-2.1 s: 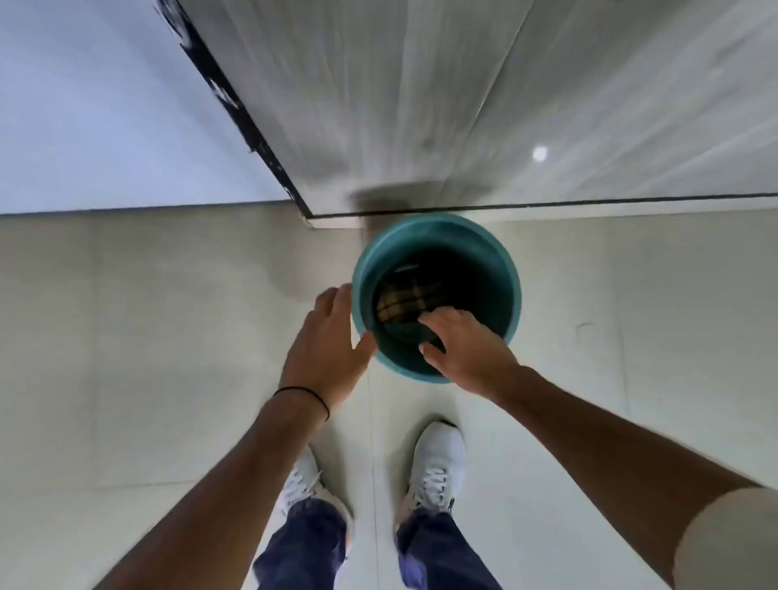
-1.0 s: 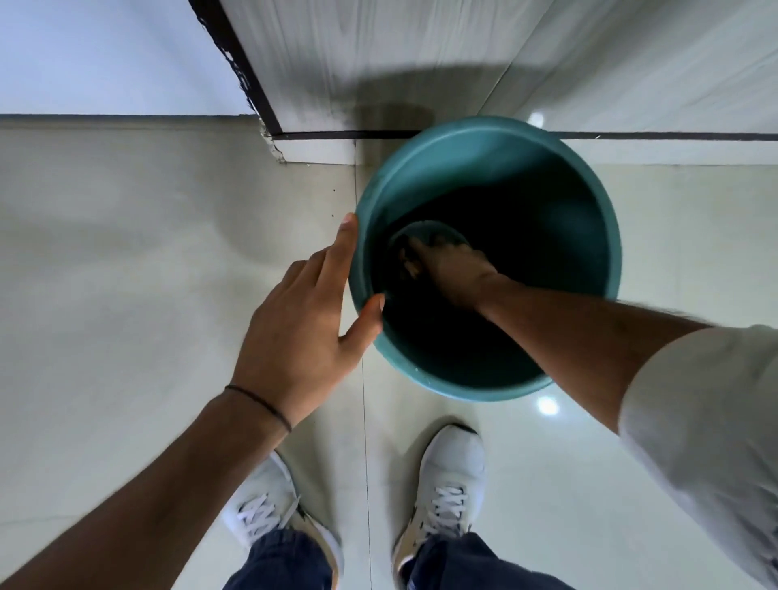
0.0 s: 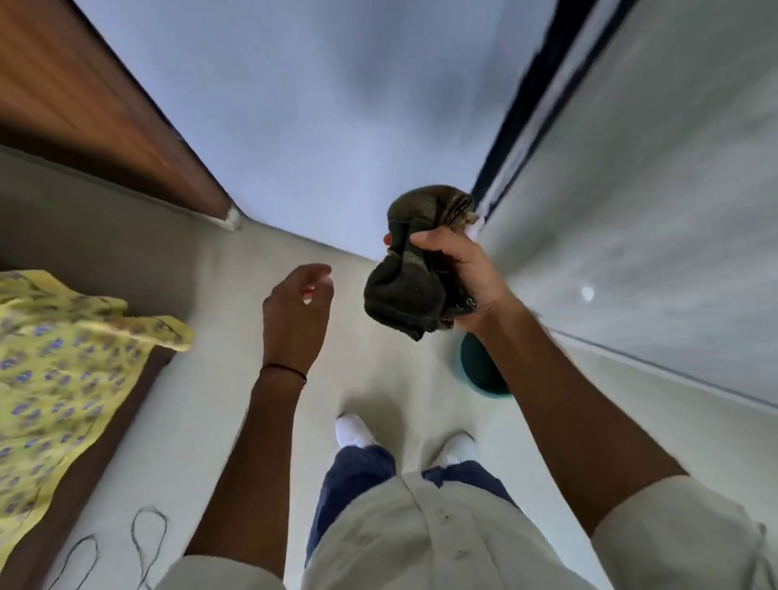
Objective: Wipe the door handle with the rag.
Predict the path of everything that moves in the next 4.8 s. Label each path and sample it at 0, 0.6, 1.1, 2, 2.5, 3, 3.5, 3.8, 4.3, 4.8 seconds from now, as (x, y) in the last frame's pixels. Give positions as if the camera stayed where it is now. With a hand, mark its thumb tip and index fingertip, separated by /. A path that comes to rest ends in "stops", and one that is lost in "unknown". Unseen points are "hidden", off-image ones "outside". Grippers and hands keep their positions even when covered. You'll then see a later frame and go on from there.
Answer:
yellow and dark plaid rag: (419, 265) (204, 91) outside outside outside outside outside outside outside outside
left hand: (324, 280)/(330, 272) (39, 93)/(47, 80) outside outside outside outside outside outside outside outside
right hand: (415, 244)/(398, 234) (193, 71)/(192, 78) outside outside outside outside outside outside outside outside

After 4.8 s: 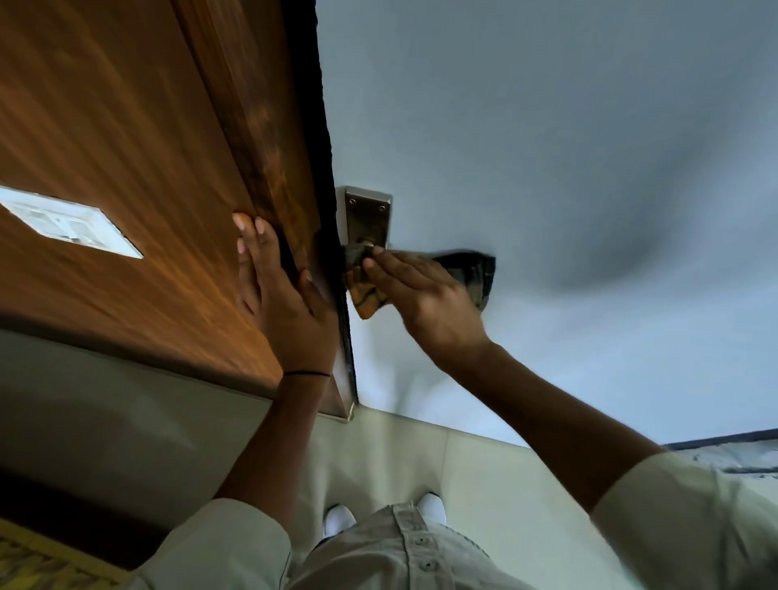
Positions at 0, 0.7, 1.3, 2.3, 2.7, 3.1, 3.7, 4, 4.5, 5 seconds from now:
yellow and dark plaid rag: (419, 277) (448, 316) (408, 286) (451, 313) (465, 305) (447, 305) (454, 308) (440, 304) (416, 299) (383, 292)
left hand: (301, 265)/(256, 228) (301, 298)/(258, 231) (405, 319)/(421, 297) (422, 293)/(421, 296) (435, 270)/(428, 293) (412, 292)/(414, 302) (415, 287)/(420, 294) (406, 274)/(407, 287) (375, 273)/(372, 281) (356, 247)/(353, 242)
right hand: (398, 288)/(377, 260) (470, 309)/(464, 281) (427, 295)/(419, 272) (464, 275)/(454, 289) (502, 234)/(457, 282) (496, 244)/(452, 286) (488, 247)/(457, 291) (484, 248)/(455, 292) (471, 247)/(453, 288) (469, 255)/(451, 290)

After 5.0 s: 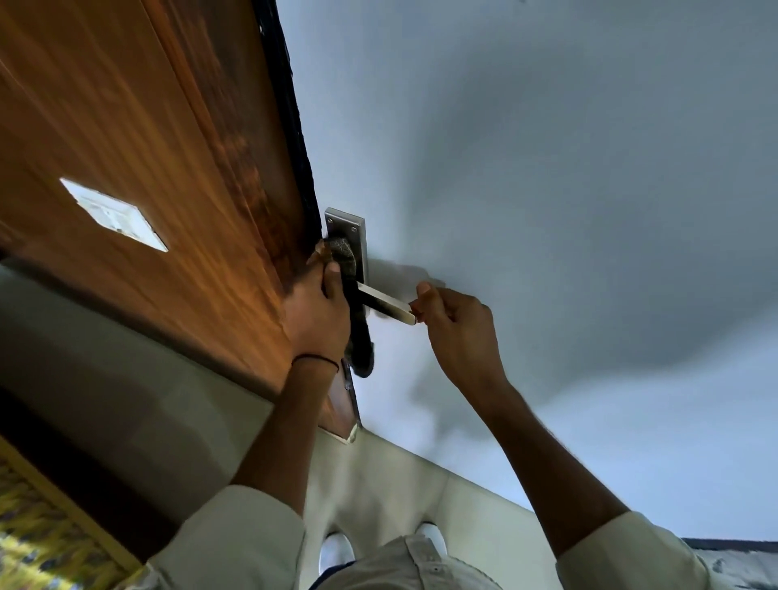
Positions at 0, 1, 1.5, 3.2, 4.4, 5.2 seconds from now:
yellow and dark plaid rag: (353, 307) (355, 317) (366, 313) (391, 313) (366, 341) (365, 328)
left hand: (329, 262)/(334, 258) (330, 267)/(326, 264) (315, 252)/(320, 271) (349, 280)/(353, 278) (342, 274)/(337, 269) (321, 246)/(333, 258)
right hand: (430, 282)/(414, 314) (432, 284)/(414, 311) (433, 285)/(414, 311) (460, 305)/(440, 332) (430, 280)/(404, 302) (431, 276)/(406, 298)

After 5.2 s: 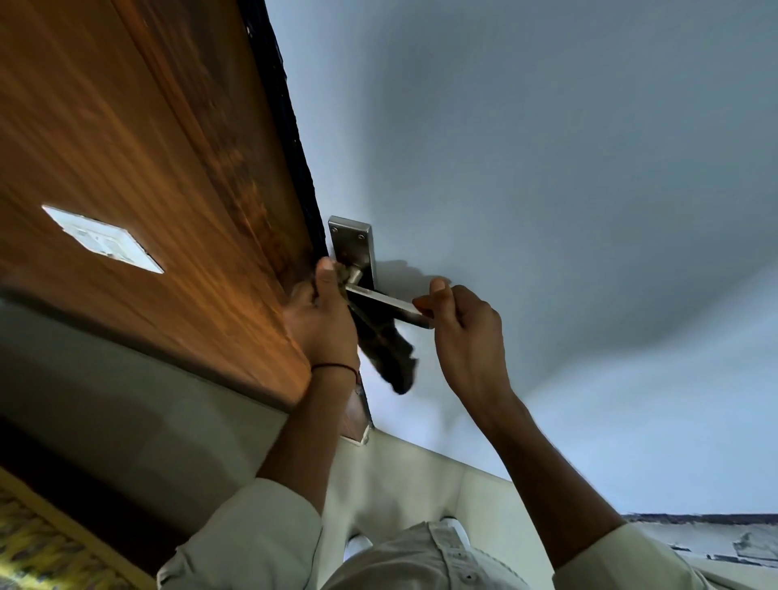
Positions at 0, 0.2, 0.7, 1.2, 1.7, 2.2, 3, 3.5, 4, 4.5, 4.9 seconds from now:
yellow and dark plaid rag: (379, 338) (387, 344) (385, 384) (448, 342) (365, 315) (414, 306) (423, 316) (403, 339) (379, 340) (337, 339) (410, 330)
left hand: (327, 258)/(339, 268) (316, 281)/(332, 278) (337, 301)/(372, 309) (317, 277)/(345, 277) (273, 287)/(289, 273) (280, 260)/(219, 222) (278, 263)/(218, 222) (282, 268)/(220, 222) (282, 267)/(219, 224) (283, 267)/(219, 223) (278, 272)/(213, 223)
right hand: (446, 281)/(420, 305) (446, 284)/(418, 302) (392, 369)/(384, 360) (451, 334)/(442, 292) (361, 312)/(368, 292) (337, 297)/(333, 285) (338, 303)/(331, 288) (414, 310)/(415, 289) (426, 335)/(408, 325) (363, 328)/(352, 315) (440, 308)/(435, 300)

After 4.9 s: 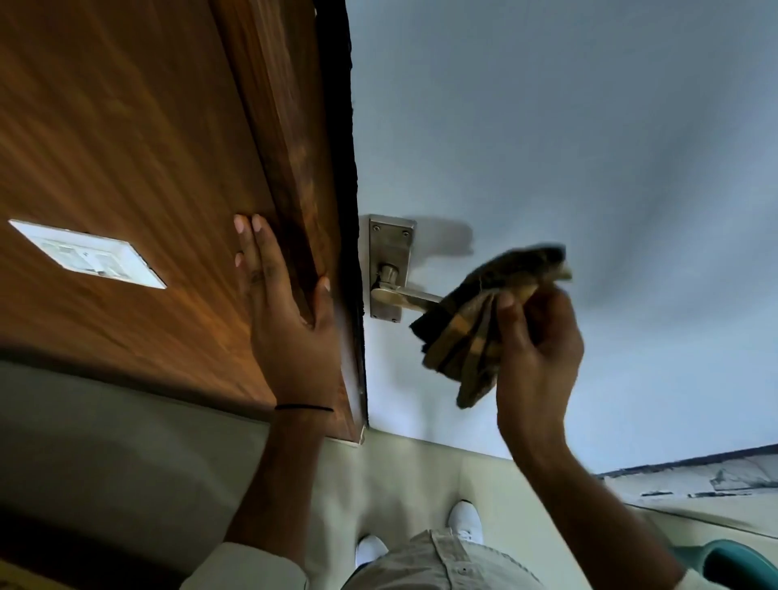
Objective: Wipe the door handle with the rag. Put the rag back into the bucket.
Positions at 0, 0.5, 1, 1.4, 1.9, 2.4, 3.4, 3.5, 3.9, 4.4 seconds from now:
yellow and dark plaid rag: (480, 322) (395, 285) (374, 286) (369, 279) (367, 283) (448, 285) outside outside outside outside
left hand: (324, 277)/(254, 229) (302, 290)/(251, 230) (308, 287)/(250, 230) (305, 295)/(254, 230) (306, 303)/(253, 230) (279, 317)/(267, 257) (632, 460)/(659, 454) (721, 511)/(746, 504) outside outside
right hand: (509, 298)/(506, 290) (386, 279)/(404, 257) (394, 300)/(403, 284) (391, 298)/(395, 282) (380, 295)/(398, 281) (480, 283)/(471, 275) outside outside outside outside

